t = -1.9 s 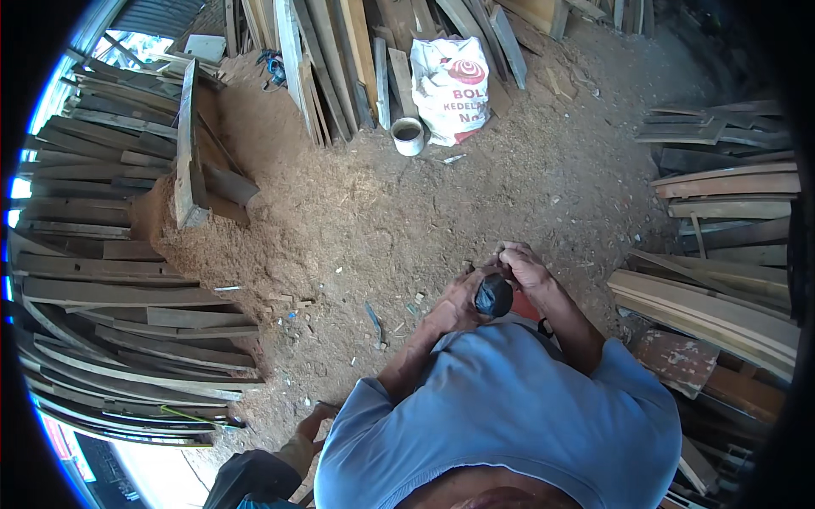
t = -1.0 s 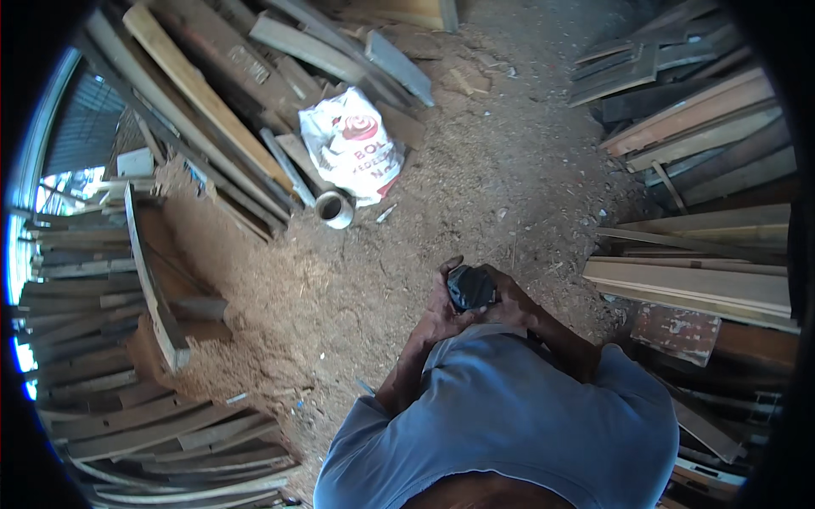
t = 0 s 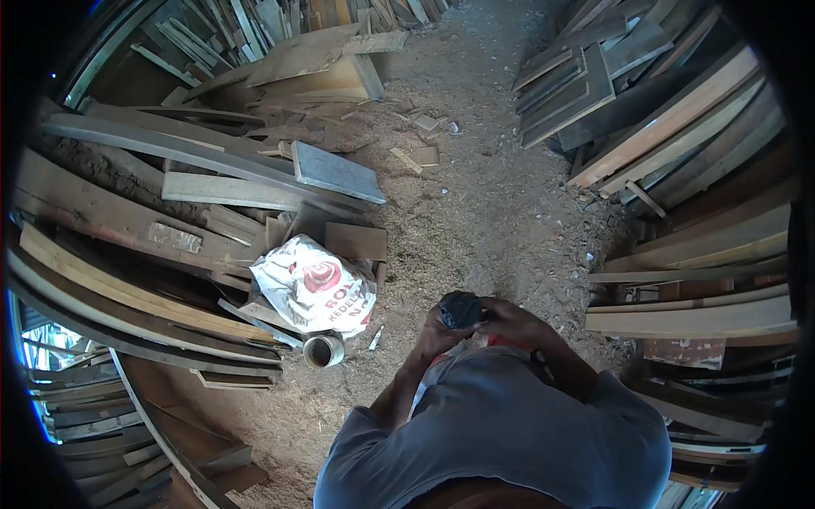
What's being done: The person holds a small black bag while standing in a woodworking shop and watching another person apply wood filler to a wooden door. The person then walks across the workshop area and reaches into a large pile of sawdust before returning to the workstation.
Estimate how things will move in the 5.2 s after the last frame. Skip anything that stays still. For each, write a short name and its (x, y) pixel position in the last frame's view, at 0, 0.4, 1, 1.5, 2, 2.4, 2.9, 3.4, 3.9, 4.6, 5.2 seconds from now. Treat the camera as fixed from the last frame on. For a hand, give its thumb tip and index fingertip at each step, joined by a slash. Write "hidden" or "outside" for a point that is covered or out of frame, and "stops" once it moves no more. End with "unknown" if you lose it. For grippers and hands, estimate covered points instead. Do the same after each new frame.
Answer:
small black plastic bag bundle: (460, 310) (479, 206) (479, 106) (487, 49) (478, 20) (459, 11) outside outside outside outside outside
left hand: (479, 327)/(471, 299) (496, 218)/(486, 195) (487, 111)/(474, 99) (490, 56)/(485, 43) (482, 18)/(475, 19) (462, 8)/(460, 13) outside outside outside outside outside
right hand: (480, 326)/(471, 308) (535, 223)/(533, 224) (510, 127)/(509, 125) (541, 175)/(544, 180) (532, 78)/(533, 79) (492, 50)/(491, 51) (509, 64)/(512, 64) (453, 16)/(455, 17) (432, 26)/(434, 26) (414, 21)/(416, 20) (375, 9)/(373, 10)

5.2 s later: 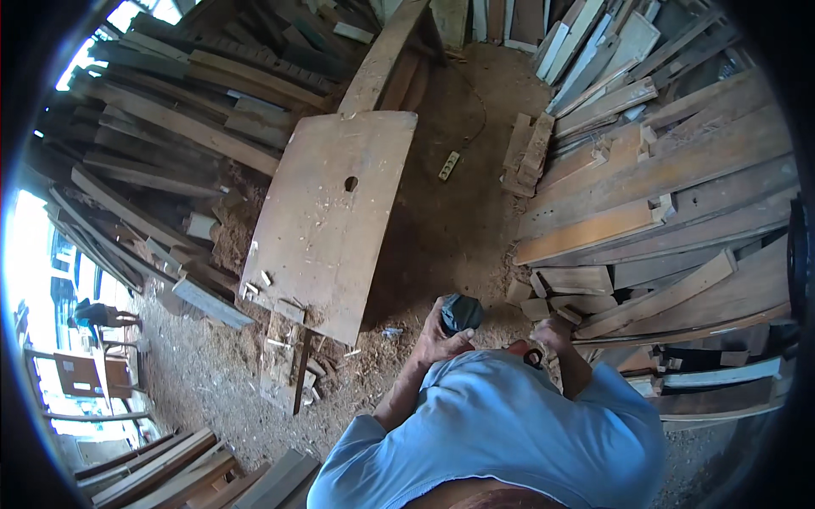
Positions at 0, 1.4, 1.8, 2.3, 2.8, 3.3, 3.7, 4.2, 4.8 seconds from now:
small black plastic bag bundle: (461, 314) (451, 110) (459, 100) (414, 139) (380, 208) (357, 292) (363, 335) (352, 438) (308, 490)
left hand: (475, 335)/(462, 302) (460, 116)/(451, 107) (469, 105)/(461, 101) (429, 136)/(411, 139) (397, 207)/(372, 201) (369, 286)/(345, 290) (371, 325)/(347, 338) (359, 433)/(339, 437) (307, 489)/(303, 488)
right hand: (537, 341)/(537, 336) (513, 195)/(519, 198) (533, 197)/(538, 201) (492, 180)/(497, 182) (468, 213)/(471, 213) (409, 227)/(419, 225) (376, 295)/(381, 293) (374, 364)/(378, 356) (360, 379)/(363, 373)

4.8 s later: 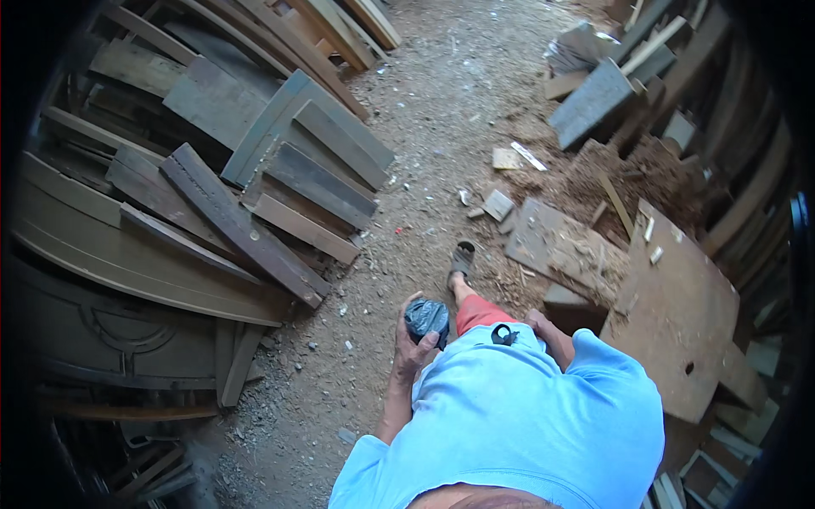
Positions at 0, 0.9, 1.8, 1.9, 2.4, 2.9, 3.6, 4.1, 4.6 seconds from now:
small black plastic bag bundle: (427, 321) (368, 80) outside outside outside outside outside outside outside
left hand: (438, 335)/(418, 295) (373, 80)/(369, 72) outside outside outside outside outside outside outside
right hand: (521, 324)/(525, 326) (468, 152)/(469, 161) (479, 53)/(488, 59) (474, 36)/(482, 42) (463, 27)/(470, 31) (480, 25)/(484, 31) (511, 10)/(511, 10) (482, 5)/(483, 8) (444, 19)/(445, 23)

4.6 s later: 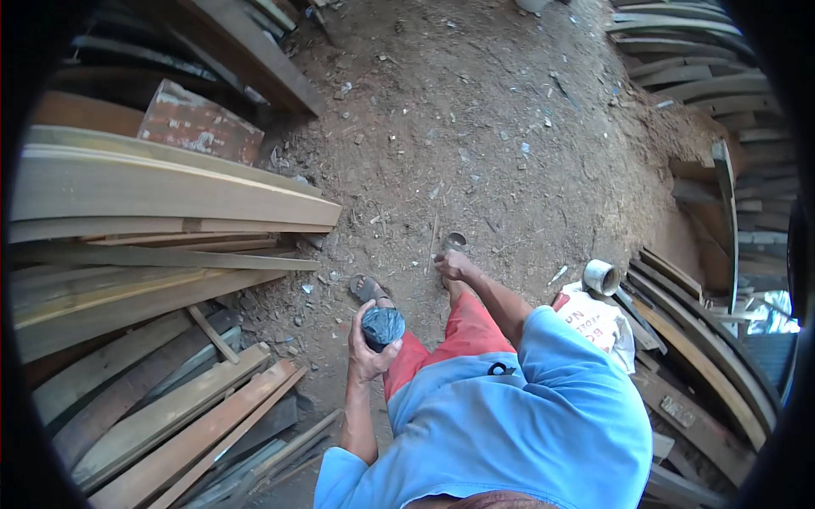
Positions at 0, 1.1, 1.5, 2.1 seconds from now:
small black plastic bag bundle: (382, 327) (400, 289) (400, 299) (372, 311)
thin yellowish rubber band: hidden (383, 218) (399, 226) (381, 219)
left hand: (401, 342)/(374, 304) (413, 298)/(391, 275) (411, 306)/(391, 284) (383, 351)/(353, 263)
right hand: (437, 269)/(436, 264) (387, 216)/(389, 214) (406, 228)/(407, 230) (399, 245)/(391, 228)

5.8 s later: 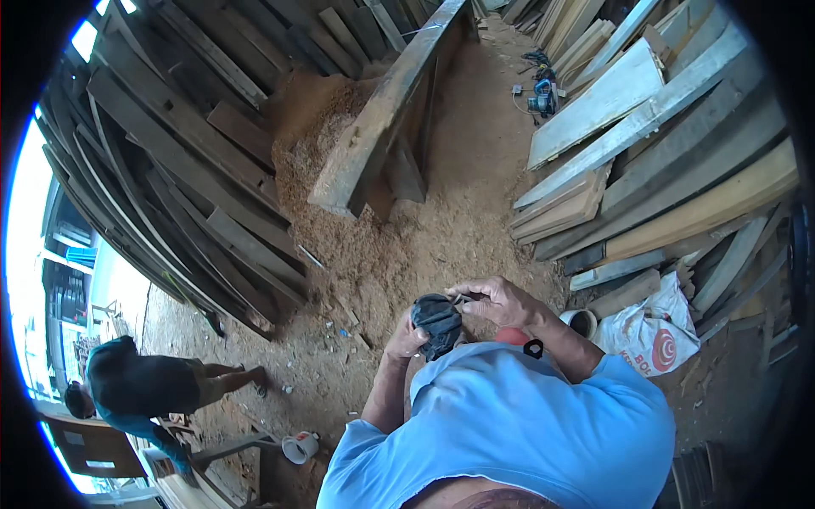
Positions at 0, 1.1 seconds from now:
small black plastic bag bundle: (436, 322) (445, 95)
thin yellowish rubber band: (456, 300) (467, 91)
left hand: (424, 338)/(442, 301) (438, 90)/(449, 95)
right hand: (467, 305)/(454, 296) (473, 93)/(466, 82)

